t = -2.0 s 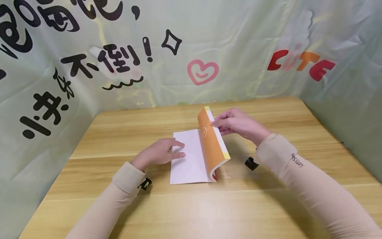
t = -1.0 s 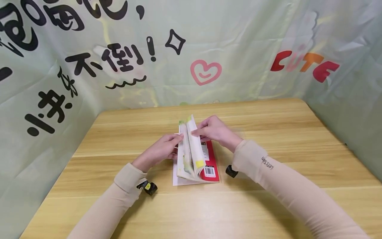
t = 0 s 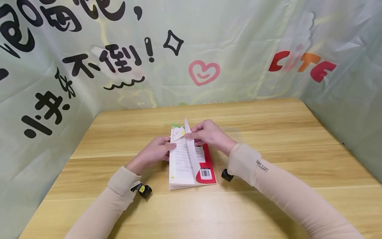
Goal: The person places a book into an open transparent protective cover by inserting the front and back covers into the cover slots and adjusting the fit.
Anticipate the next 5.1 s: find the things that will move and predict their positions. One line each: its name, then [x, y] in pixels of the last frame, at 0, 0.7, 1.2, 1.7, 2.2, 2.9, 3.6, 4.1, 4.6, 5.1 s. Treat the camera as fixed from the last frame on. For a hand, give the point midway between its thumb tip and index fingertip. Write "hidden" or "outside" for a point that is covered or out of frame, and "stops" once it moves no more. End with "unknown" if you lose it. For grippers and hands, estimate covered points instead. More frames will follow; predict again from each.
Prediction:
transparent plastic book cover: [218, 158] [209, 175] [210, 176] [210, 176] [210, 176] [219, 162] [218, 163] [219, 163] [221, 168] [222, 168]
left hand: [181, 145] [162, 153] [160, 151] [175, 148] [197, 142] unknown
right hand: [190, 138] [210, 132] [212, 131] [211, 132] [208, 137] [217, 150] [225, 158] [225, 158] [221, 163] [222, 163]

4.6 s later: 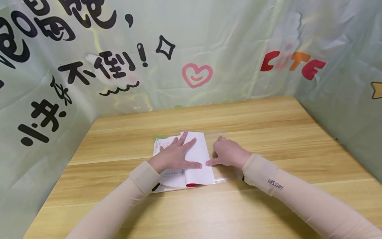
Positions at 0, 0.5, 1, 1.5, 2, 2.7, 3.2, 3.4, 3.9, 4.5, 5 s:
red paperback book: [186, 161] [186, 161] [187, 161] [191, 160] [192, 160] [196, 160] [197, 160] [196, 160] [198, 158] [208, 154] [205, 156]
transparent plastic book cover: [215, 167] [216, 168] [219, 168] [222, 167] [222, 166] [217, 165] [216, 160] [215, 160] [214, 156] [220, 151] [218, 149]
left hand: [202, 152] [191, 153] [195, 153] [198, 152] [197, 154] [206, 156] stops
right hand: [216, 163] [216, 163] [218, 161] [217, 159] [216, 153] [216, 151] [225, 135] [228, 133] [229, 146] [241, 134] [221, 129]

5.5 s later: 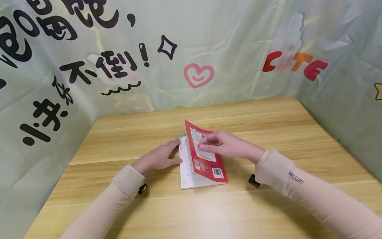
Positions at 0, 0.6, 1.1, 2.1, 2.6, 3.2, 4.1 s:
red paperback book: [202, 158] [201, 159] [201, 159] [200, 159] [201, 158] [201, 147] [201, 146]
transparent plastic book cover: [205, 155] [201, 159] [201, 159] [200, 159] [201, 158] [201, 147] [201, 146]
left hand: [184, 151] [183, 151] [183, 152] [180, 150] [188, 149] [188, 141] [190, 140]
right hand: [204, 150] [198, 157] [196, 160] [194, 166] [197, 172] [221, 160] [221, 165]

